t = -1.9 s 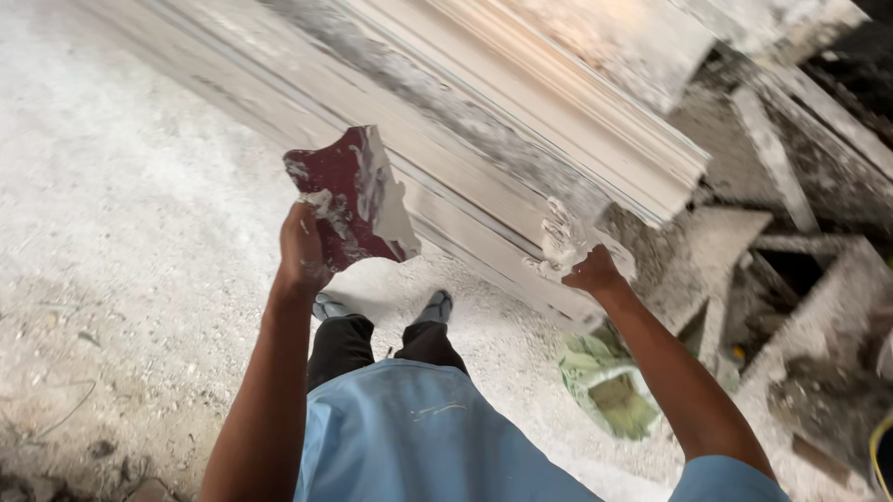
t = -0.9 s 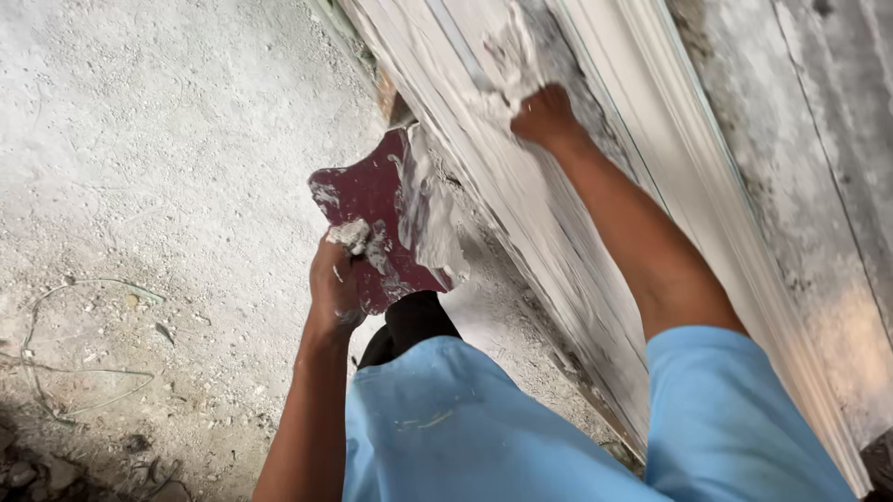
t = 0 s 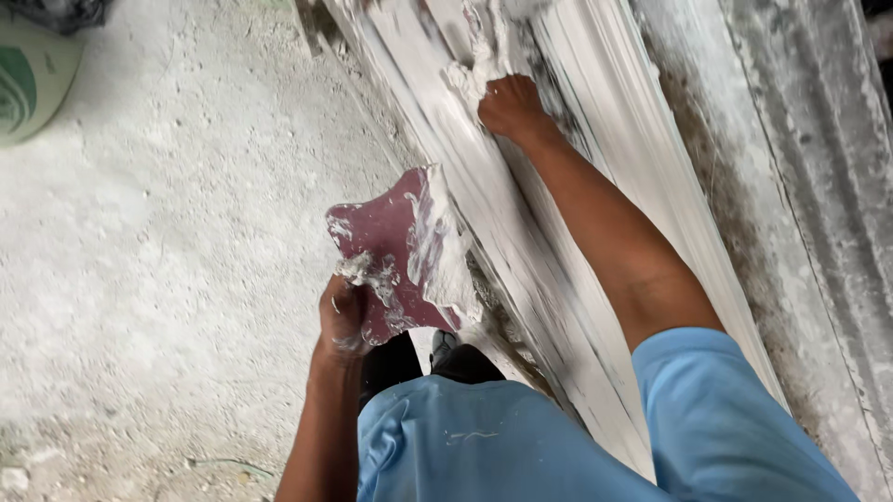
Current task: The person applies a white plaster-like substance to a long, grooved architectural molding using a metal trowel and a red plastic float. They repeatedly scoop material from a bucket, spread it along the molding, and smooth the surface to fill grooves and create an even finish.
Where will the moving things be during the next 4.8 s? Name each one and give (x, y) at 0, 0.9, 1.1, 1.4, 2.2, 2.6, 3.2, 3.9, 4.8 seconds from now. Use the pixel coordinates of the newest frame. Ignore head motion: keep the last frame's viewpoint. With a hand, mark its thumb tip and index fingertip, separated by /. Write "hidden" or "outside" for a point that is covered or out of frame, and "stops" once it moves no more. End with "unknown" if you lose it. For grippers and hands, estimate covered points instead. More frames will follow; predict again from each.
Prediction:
maroon plastic scraper: (398, 255) (454, 60) (458, 72) (460, 56) (550, 256) (601, 366) outside outside outside
left hand: (341, 270)/(376, 250) (476, 71)/(450, 35) (475, 78)/(452, 47) (473, 59)/(454, 64) (577, 279)/(541, 256) (630, 420)/(589, 407) outside outside outside
right hand: (493, 102)/(497, 108) (446, 108)/(454, 101) (450, 113)/(457, 103) (448, 113)/(457, 102) (507, 303)/(519, 273) (546, 398)/(555, 368) outside outside outside

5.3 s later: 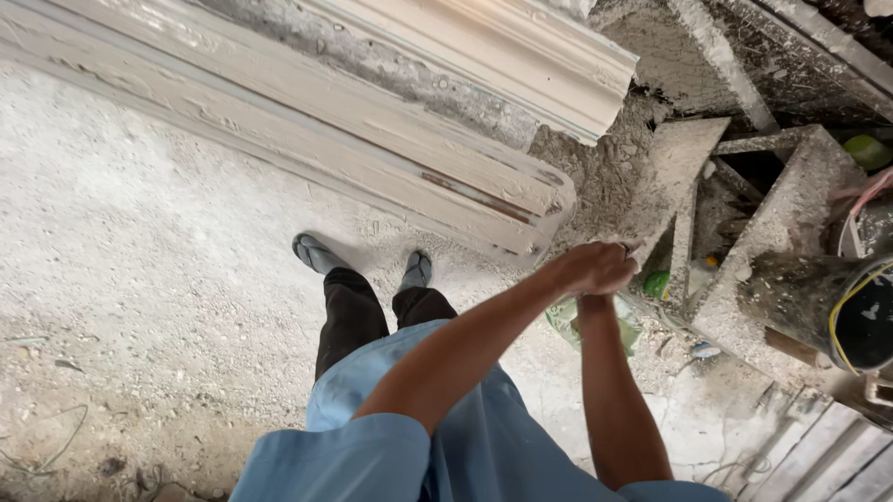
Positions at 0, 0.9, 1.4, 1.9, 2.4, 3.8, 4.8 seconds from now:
maroon plastic scraper: (624, 252) (184, 197) (57, 194) outside outside outside outside
left hand: (629, 263)/(615, 286) (149, 211)/(179, 219) (31, 226)/(49, 202) outside outside outside outside
right hand: (583, 244)/(597, 241) (495, 211)/(499, 202) (277, 106)/(279, 98) (39, 11)/(47, 8) outside outside outside

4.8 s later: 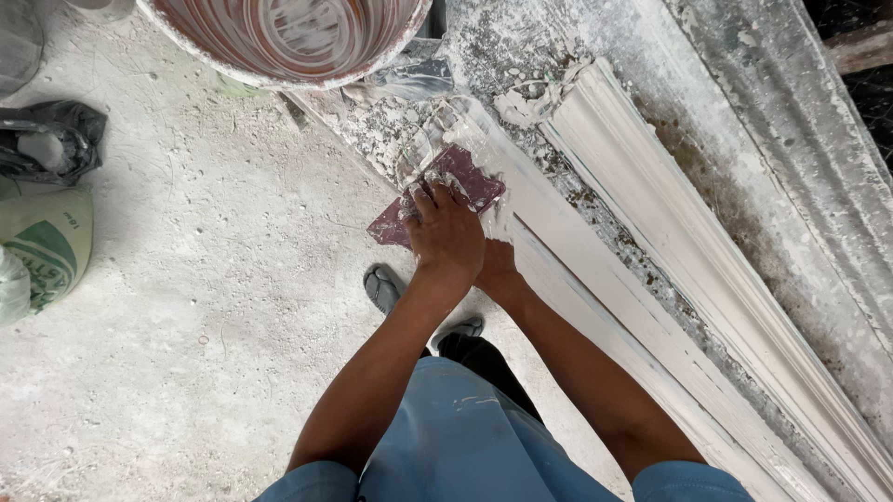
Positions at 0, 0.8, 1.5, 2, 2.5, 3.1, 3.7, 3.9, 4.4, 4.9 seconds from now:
maroon plastic scraper: (440, 195) (447, 201) (493, 234) (481, 222) (592, 356) (716, 477) outside outside outside outside
left hand: (467, 235)/(445, 199) (471, 237)/(449, 203) (525, 272)/(496, 232) (513, 257)/(485, 245) (640, 409)/(603, 372) outside outside outside outside outside
right hand: (450, 252)/(453, 226) (445, 263)/(452, 231) (465, 275)/(466, 241) (453, 265)/(452, 238) (554, 387)/(553, 357) (673, 490)/(681, 459) outside outside outside outside

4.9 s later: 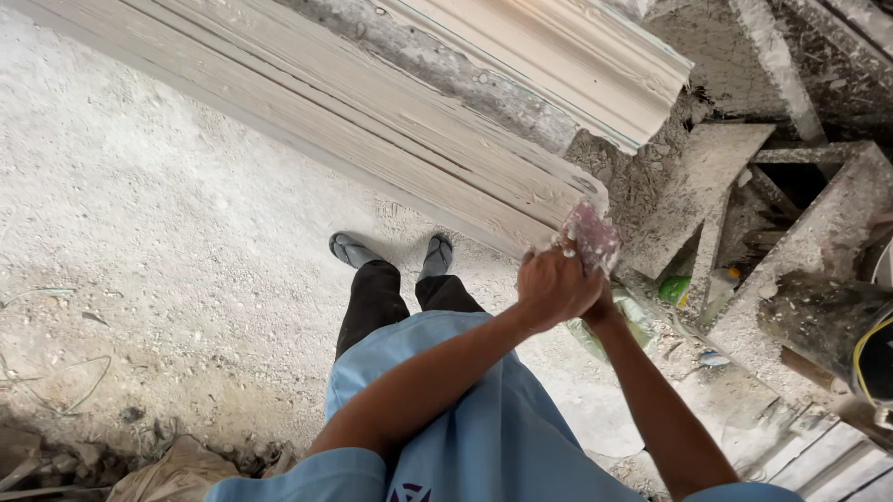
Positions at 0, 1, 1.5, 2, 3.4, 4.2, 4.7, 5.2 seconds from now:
maroon plastic scraper: (586, 240) (516, 113) (689, 226) (428, 194) outside outside outside outside
left hand: (592, 268)/(572, 255) (534, 142)/(516, 128) (689, 257)/(668, 264) (398, 180)/(430, 179) outside outside outside outside
right hand: (558, 274)/(573, 253) (636, 237)/(658, 224) (626, 225)/(654, 220) (573, 175)/(605, 155) outside outside outside outside

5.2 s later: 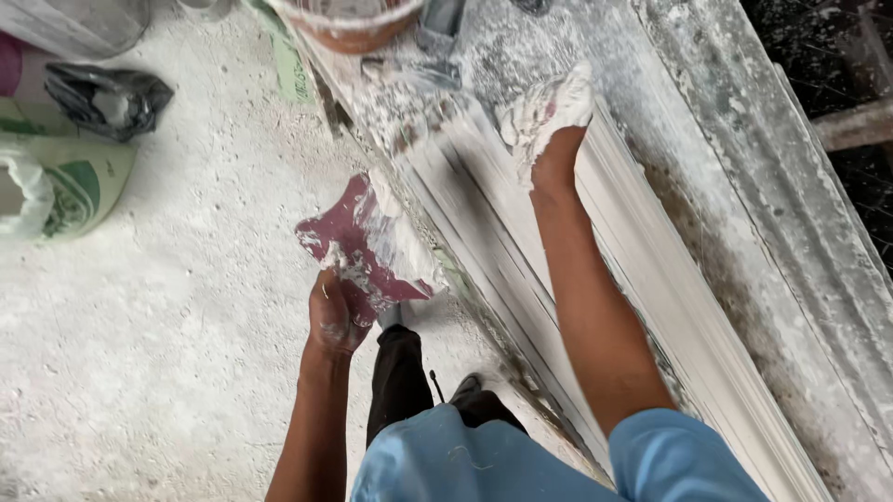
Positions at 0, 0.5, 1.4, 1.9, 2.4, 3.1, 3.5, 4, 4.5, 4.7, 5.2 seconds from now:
maroon plastic scraper: (368, 251) (375, 104) (441, 130) (443, 143) (524, 280) outside outside outside outside outside outside
left hand: (336, 262)/(360, 268) (353, 117)/(364, 107) (466, 162)/(444, 123) (467, 159)/(450, 124) (546, 310)/(516, 285) outside outside outside outside outside outside
right hand: (548, 103)/(547, 100) (518, 109)/(515, 110) (425, 162)/(432, 143) (422, 172)/(430, 143) (484, 312)/(492, 282) outside outside outside outside outside outside

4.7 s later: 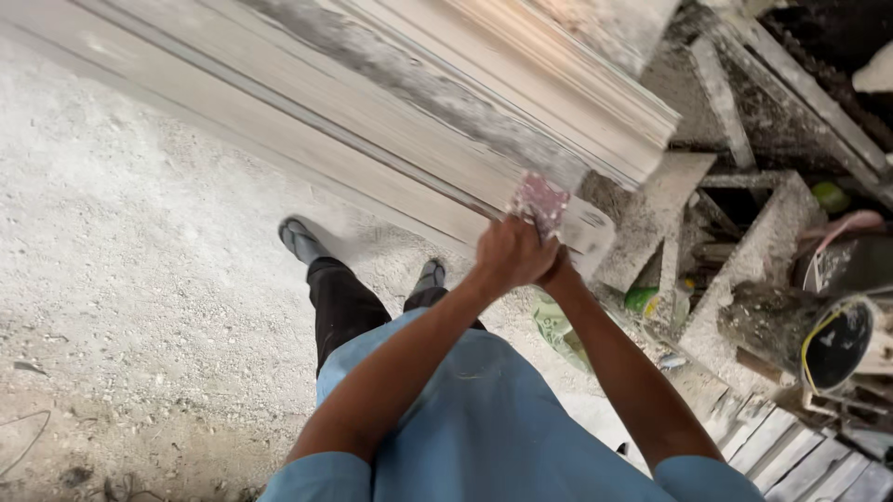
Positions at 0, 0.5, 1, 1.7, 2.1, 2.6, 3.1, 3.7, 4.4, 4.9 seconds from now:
maroon plastic scraper: (537, 208) (643, 294) (688, 271) (691, 236) (652, 167) (494, 201) (227, 307) outside outside outside
left hand: (550, 235)/(527, 244) (656, 312)/(657, 322) (662, 303)/(656, 285) (677, 273)/(668, 276) (636, 204)/(636, 214) (490, 217)/(489, 233) (222, 330)/(230, 319) outside outside outside
right hand: (510, 254)/(513, 230) (606, 336)/(610, 329) (685, 255)/(673, 241) (681, 255)/(670, 244) (664, 263)/(655, 260) (722, 244)/(723, 233) (419, 196)/(409, 197) outside outside outside

